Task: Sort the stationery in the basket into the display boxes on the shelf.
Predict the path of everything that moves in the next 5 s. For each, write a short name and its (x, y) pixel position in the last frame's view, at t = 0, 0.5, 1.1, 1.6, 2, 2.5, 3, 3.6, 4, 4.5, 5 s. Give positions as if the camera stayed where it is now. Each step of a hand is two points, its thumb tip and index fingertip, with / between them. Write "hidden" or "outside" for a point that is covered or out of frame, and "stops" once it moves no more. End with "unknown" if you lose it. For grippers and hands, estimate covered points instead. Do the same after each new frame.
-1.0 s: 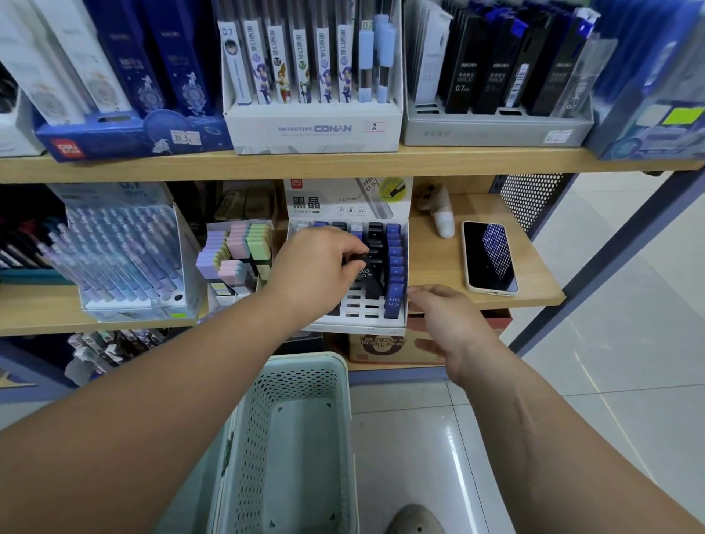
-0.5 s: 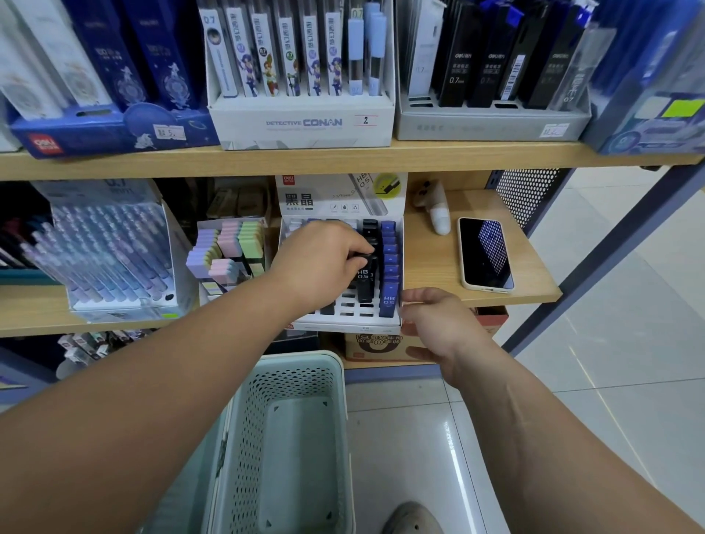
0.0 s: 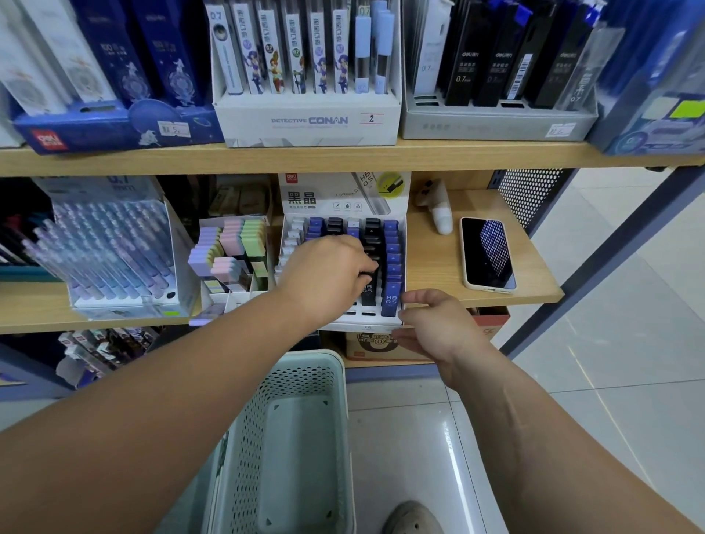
small display box of pastel lead cases: (232, 262) (232, 262) (232, 262) (226, 271) (222, 270) (226, 266) (223, 265) (218, 268) stops
left hand: (368, 271)/(377, 258) (312, 296)/(290, 257) (241, 325)/(225, 285) (200, 285)/(198, 277) (200, 266)/(201, 252) (199, 266)/(194, 239) (196, 267)/(194, 239) (106, 283)/(25, 243) (128, 313)/(77, 293) (105, 313)/(58, 293) (195, 321)/(205, 304)
right hand: (402, 313)/(397, 299) (384, 288)/(392, 285) (374, 287)/(388, 282) (336, 271)/(346, 272) (212, 275)/(245, 231) (214, 258)/(230, 214) (232, 242)/(250, 215) (322, 242)/(418, 218) (289, 272)/(363, 262) (287, 242)/(385, 225) (204, 259)/(206, 239)

